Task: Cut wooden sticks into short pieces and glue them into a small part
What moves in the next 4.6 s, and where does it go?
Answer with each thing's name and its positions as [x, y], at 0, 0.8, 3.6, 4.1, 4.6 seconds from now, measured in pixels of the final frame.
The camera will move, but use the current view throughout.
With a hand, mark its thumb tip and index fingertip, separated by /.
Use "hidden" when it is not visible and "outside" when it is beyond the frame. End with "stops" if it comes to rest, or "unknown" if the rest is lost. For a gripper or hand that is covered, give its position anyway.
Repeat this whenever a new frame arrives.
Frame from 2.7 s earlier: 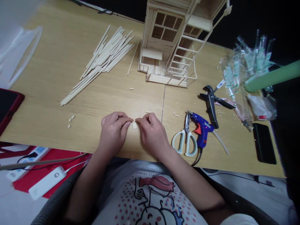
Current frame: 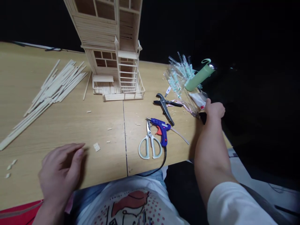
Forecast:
clear plastic snack bag: hidden [222, 106] [134, 206] [141, 179] [145, 163]

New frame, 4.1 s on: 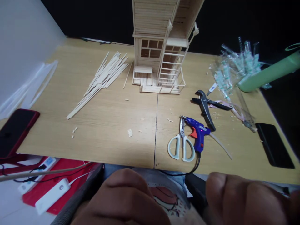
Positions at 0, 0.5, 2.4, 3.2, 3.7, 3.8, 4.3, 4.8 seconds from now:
blue hot glue gun: [199, 129] [199, 129] [199, 129] [209, 124] [189, 142] [172, 143] [155, 137] [153, 142]
clear plastic snack bag: [210, 182] [205, 165] hidden [276, 106] stops

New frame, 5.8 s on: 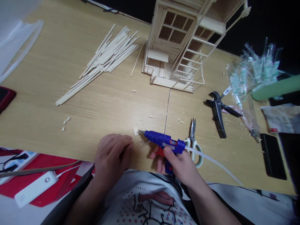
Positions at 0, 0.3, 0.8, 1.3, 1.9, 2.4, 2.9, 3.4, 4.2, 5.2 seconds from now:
blue hot glue gun: [165, 142] [158, 139] [152, 137] [150, 137] [149, 137] [152, 141] [155, 146] [156, 147] [151, 139] [148, 138]
right hand: [163, 145]/[153, 158] [159, 140]/[153, 155] [155, 139]/[157, 155] [152, 139]/[156, 155] [152, 139]/[157, 157] [154, 144]/[159, 161] [156, 148]/[160, 165] [157, 149]/[161, 167] [156, 139]/[158, 155] [151, 139]/[157, 154]

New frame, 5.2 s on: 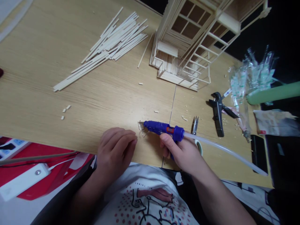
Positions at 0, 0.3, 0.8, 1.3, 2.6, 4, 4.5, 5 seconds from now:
blue hot glue gun: [165, 131] [166, 133] [167, 138] [170, 141] [167, 131] [165, 137] [166, 128] [200, 126]
left hand: [134, 140]/[137, 139] [133, 141]/[137, 139] [134, 141]/[137, 139] [134, 141]/[137, 139] [133, 140]/[136, 139] [133, 141]/[136, 142] [130, 149]/[129, 156] [122, 154]/[120, 164]
right hand: [159, 134]/[162, 149] [159, 137]/[156, 147] [161, 143]/[155, 148] [164, 146]/[158, 149] [162, 135]/[160, 145] [159, 141]/[155, 149] [164, 135]/[159, 143] [210, 127]/[185, 136]

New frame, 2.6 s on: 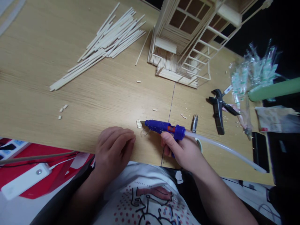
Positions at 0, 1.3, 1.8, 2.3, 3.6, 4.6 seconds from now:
blue hot glue gun: [165, 129] [163, 135] [164, 126] [198, 123] [88, 116] [98, 107]
short wooden stick piece: [155, 109] [155, 109] [155, 109] [155, 109] [155, 109] [142, 113]
left hand: [132, 139]/[134, 138] [131, 140]/[134, 141] [128, 148]/[127, 155] [119, 153]/[118, 163] [85, 142]/[81, 138] [135, 159]/[138, 158]
right hand: [160, 133]/[158, 143] [156, 140]/[154, 148] [161, 133]/[157, 142] [208, 124]/[183, 134] [153, 129]/[153, 121] [146, 114]/[144, 115]

